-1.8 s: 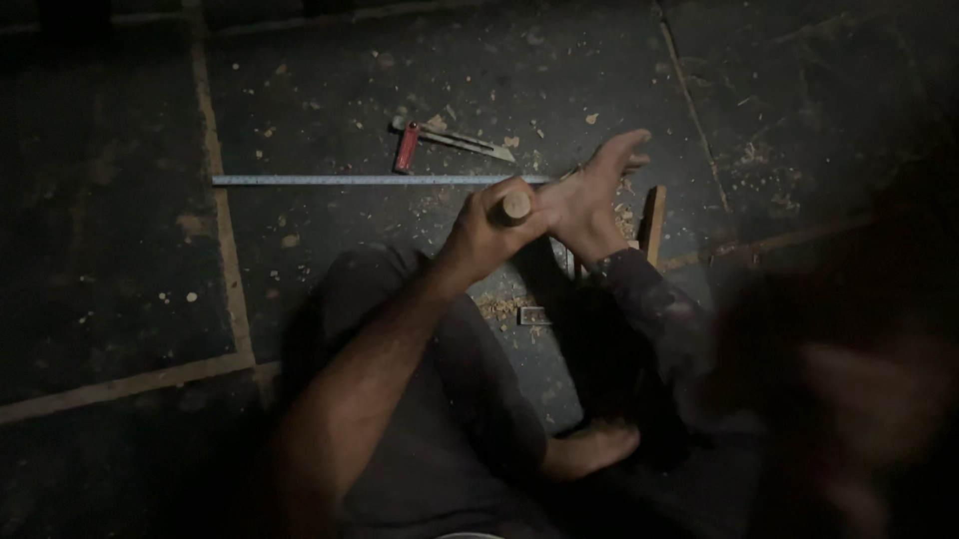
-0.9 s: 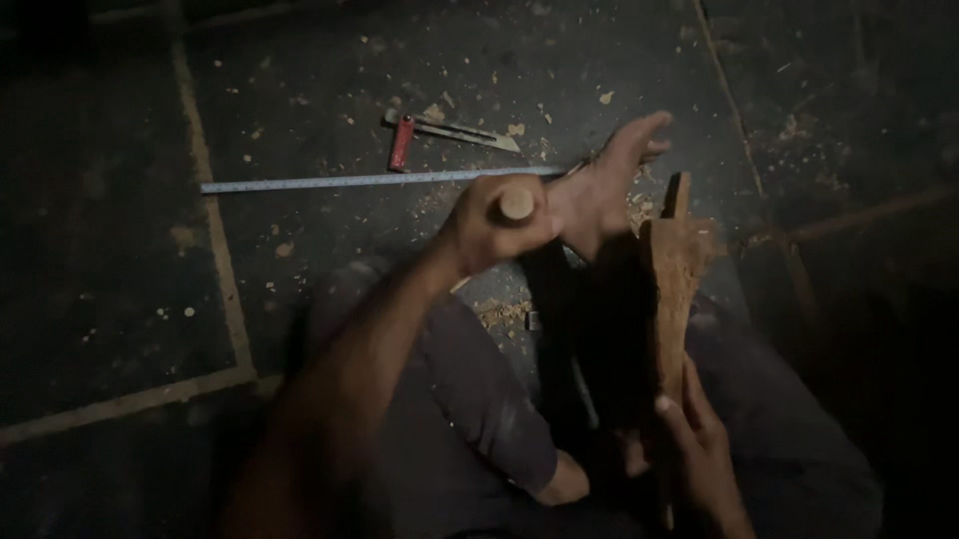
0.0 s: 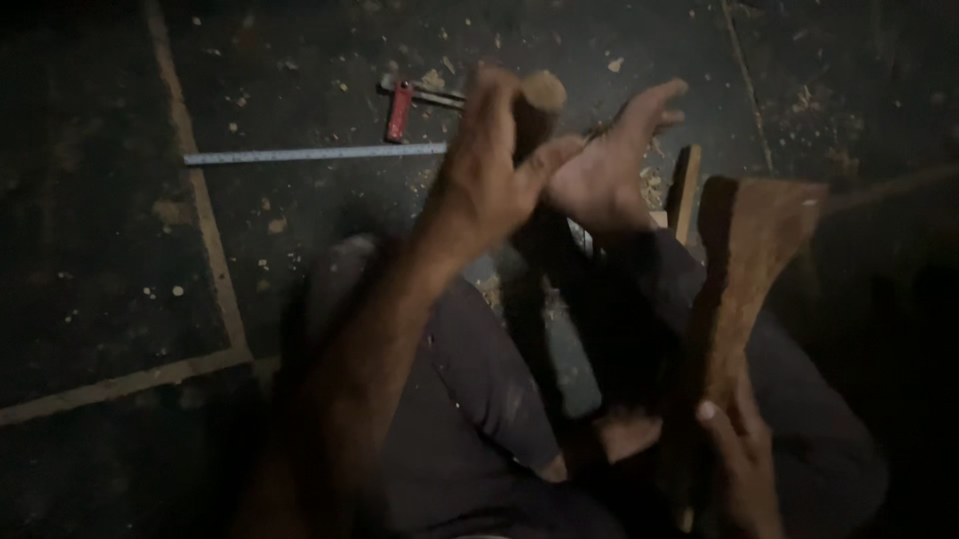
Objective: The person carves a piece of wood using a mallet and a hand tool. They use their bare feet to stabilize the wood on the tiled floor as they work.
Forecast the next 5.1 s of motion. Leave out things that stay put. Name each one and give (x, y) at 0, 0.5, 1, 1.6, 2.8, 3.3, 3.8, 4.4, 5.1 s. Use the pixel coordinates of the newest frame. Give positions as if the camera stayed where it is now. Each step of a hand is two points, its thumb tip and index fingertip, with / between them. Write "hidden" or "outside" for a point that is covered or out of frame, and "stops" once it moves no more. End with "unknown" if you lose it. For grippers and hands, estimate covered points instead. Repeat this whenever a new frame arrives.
wooden mallet: (731, 307) (809, 285) (888, 359) (672, 145) (668, 223) (707, 278) (704, 282) (714, 271) (585, 148)
wooden-handled chisel: (530, 120) (501, 120) (540, 140) (544, 182) (536, 177) (543, 166) (496, 131) (469, 140) (487, 171)
left hand: (572, 146)/(539, 100) (554, 105)/(531, 118) (580, 142)/(563, 135) (576, 181)/(559, 191) (566, 182)/(547, 176) (573, 164)/(559, 166) (521, 146)/(506, 105) (530, 124)/(501, 130) (521, 180)/(509, 171)
right hand: (704, 389)/(714, 361) (745, 414)/(773, 370) (658, 165)/(609, 122) (660, 308)/(708, 221) (650, 335)/(686, 270) (683, 360)/(699, 325) (682, 362)/(702, 323) (694, 370)/(707, 330) (621, 329)/(652, 237)

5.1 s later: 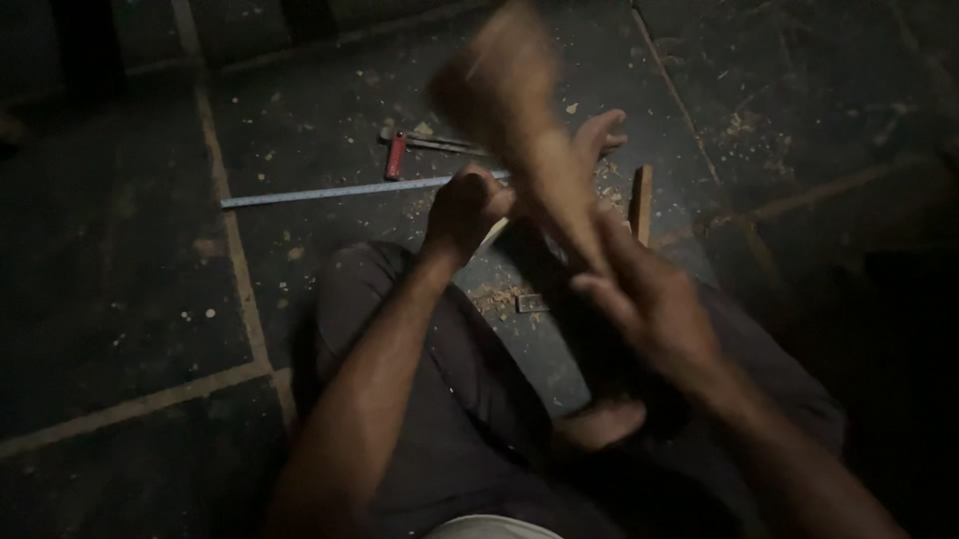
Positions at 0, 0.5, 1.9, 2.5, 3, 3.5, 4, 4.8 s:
wooden mallet: (539, 150) (539, 188) (676, 269) (567, 202) (446, 232) (598, 137) (660, 231) (668, 267)
wooden-handled chisel: (475, 192) (476, 193) (469, 165) (439, 250) (467, 223) (491, 200) (521, 174) (531, 157)
left hand: (504, 198)/(493, 190) (514, 195)/(508, 180) (512, 156)/(493, 167) (487, 249)/(475, 242) (490, 234)/(478, 226) (522, 215)/(513, 205) (547, 181)/(538, 181) (553, 173)/(545, 169)
right hand: (588, 294)/(603, 216) (607, 273)/(605, 237) (659, 347)/(671, 317) (623, 367)/(660, 273) (577, 322)/(567, 247) (615, 318)/(641, 237) (652, 319)/(669, 281) (666, 338)/(679, 303)

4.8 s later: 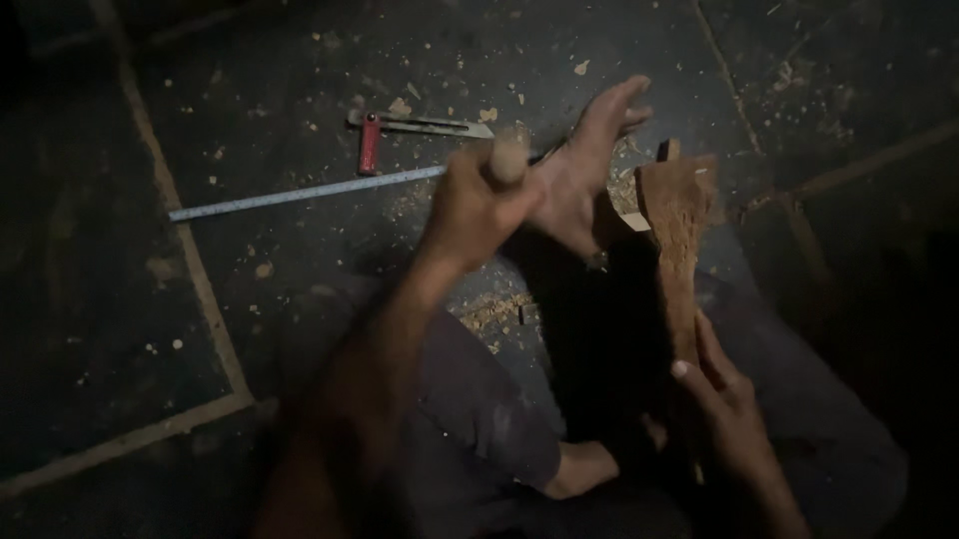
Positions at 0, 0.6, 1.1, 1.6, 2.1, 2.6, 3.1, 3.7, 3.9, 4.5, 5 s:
wooden mallet: (677, 269) (762, 234) (857, 269) (548, 159) (577, 264) (548, 379) (541, 375) (567, 357) (605, 330) (600, 272) (413, 296)
wooden-handled chisel: (503, 169) (421, 181) (439, 189) (456, 200) (439, 233) (404, 289) (409, 274) (358, 211) (366, 209) (384, 257) hidden
left hand: (532, 187)/(522, 182) (469, 165)/(451, 185) (492, 189)/(472, 198) (498, 210)/(477, 209) (485, 229)/(468, 217) (442, 279)/(443, 291) (463, 257)/(453, 259) (395, 180)/(379, 190) (397, 181)/(382, 190) (424, 230)/(410, 241) (442, 247)/(428, 253)
right hand: (676, 358)/(691, 307) (722, 382)/(755, 316) (783, 411)/(805, 343) (621, 363)/(657, 245) (588, 387)/(610, 321) (562, 442)/(574, 412) (554, 436)/(568, 406) (585, 433)/(598, 404) (616, 428)/(625, 381) (637, 410)/(654, 327) (577, 375)/(527, 292)

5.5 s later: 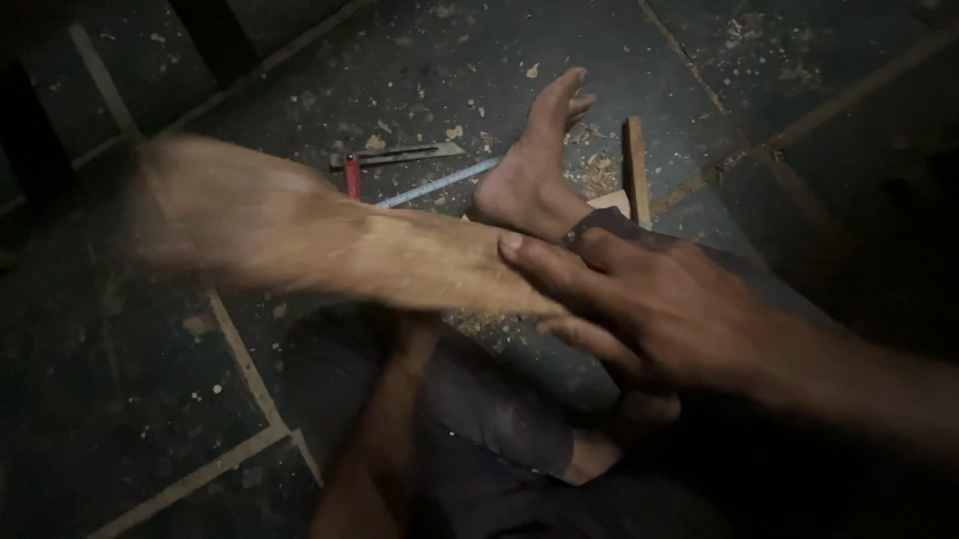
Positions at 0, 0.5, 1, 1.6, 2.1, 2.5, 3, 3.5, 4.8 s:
wooden mallet: (367, 247) (359, 245) (378, 242) (455, 212) (469, 234) (514, 196) (835, 335) (580, 340) (524, 368)
wooden-handled chisel: hidden hidden hidden (396, 266) (433, 248) (462, 233) (484, 211) (461, 249) (394, 188)
left hand: (437, 263)/(424, 267) (437, 256)/(425, 257) (434, 246)/(422, 245) (443, 245)/(430, 242) (481, 223)/(474, 211) (502, 231)/(494, 195) (515, 221)/(501, 192) (499, 246)/(484, 235) (442, 173)/(412, 164)
right hand: (560, 344)/(512, 252) (554, 350)/(516, 250) (545, 342)/(515, 245) (561, 329)/(547, 226) (568, 334)/(551, 243) (605, 304)/(599, 258) (562, 279)/(571, 222) (560, 303)/(575, 253) (455, 175)/(567, 72)

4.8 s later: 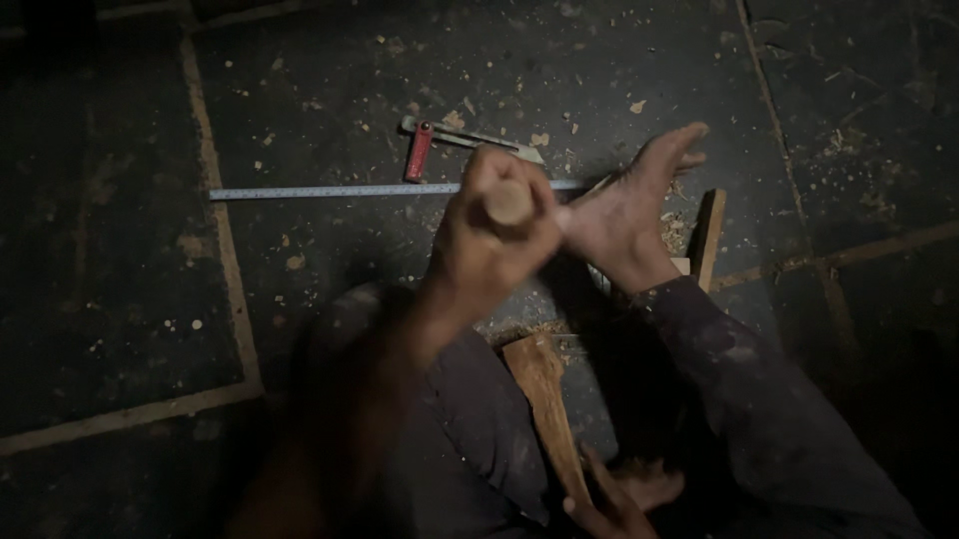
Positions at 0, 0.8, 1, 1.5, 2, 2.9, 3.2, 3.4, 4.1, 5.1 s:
wooden mallet: (551, 419) (650, 371) (922, 358) outside (585, 383) (711, 356) (804, 332) (799, 253) (621, 247) outside
wooden-handled chisel: (508, 210) (532, 265) (538, 262) (525, 267) (587, 204) (509, 190) (537, 236) (546, 253) hidden (551, 216)
left hand: (569, 213)/(538, 191) (578, 269)/(551, 267) (577, 278)/(553, 274) (562, 282)/(539, 275) (608, 232)/(593, 207) (555, 185)/(528, 184) (584, 238)/(552, 233) (580, 252)/(557, 240) (568, 239)/(558, 239) (578, 226)/(564, 213)
right hand: (538, 198)/(690, 134) (564, 187)/(644, 125) (602, 225)/(688, 164) (696, 451)/(758, 370) (624, 309)/(664, 282) (694, 478)/(720, 430) (743, 496)/(797, 413) (728, 455)/(805, 374) (643, 396)/(701, 299) (534, 194)/(684, 135)

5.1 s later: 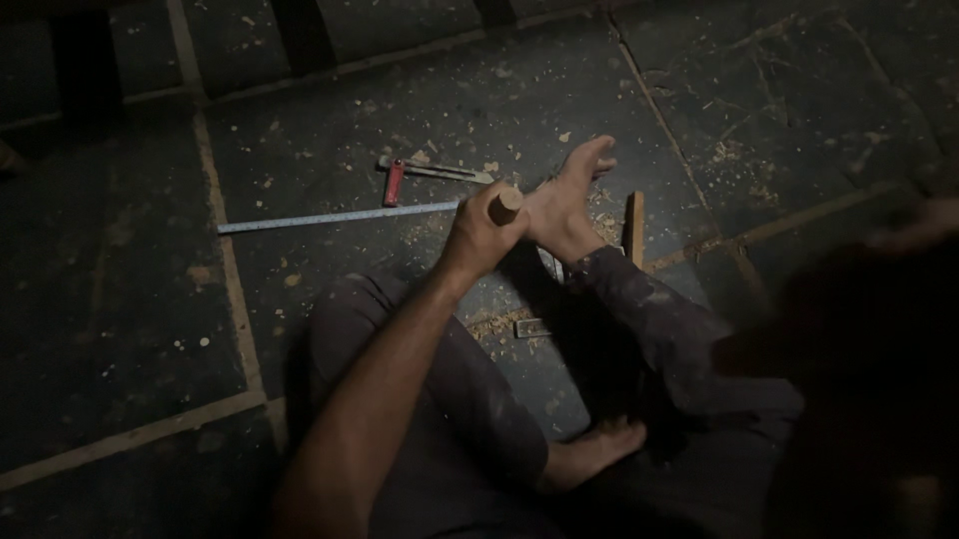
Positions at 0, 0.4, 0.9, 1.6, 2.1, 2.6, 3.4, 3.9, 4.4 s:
wooden mallet: (884, 299) (538, 215) (916, 285) (636, 228) (708, 299) (710, 296) (672, 264) (482, 293) (518, 273)
wooden-handled chisel: (503, 208) (508, 211) (514, 216) (527, 221) (577, 185) (453, 182) (471, 254) hidden hidden
left hand: (526, 213)/(514, 205) (529, 211)/(517, 209) (534, 221)/(526, 207) (546, 223)/(542, 211) (593, 191)/(584, 191) (514, 181)/(485, 161) (512, 245)/(497, 244) (472, 281)/(504, 255) (508, 261)/(498, 242)
right hand: (492, 201)/(601, 144) (587, 311)/(622, 234) (539, 219)/(622, 163) (634, 335)/(666, 270) (699, 363)/(722, 332) (697, 365)/(721, 331) (663, 386)/(701, 312) (581, 384)/(558, 301) (585, 367)/(597, 287)

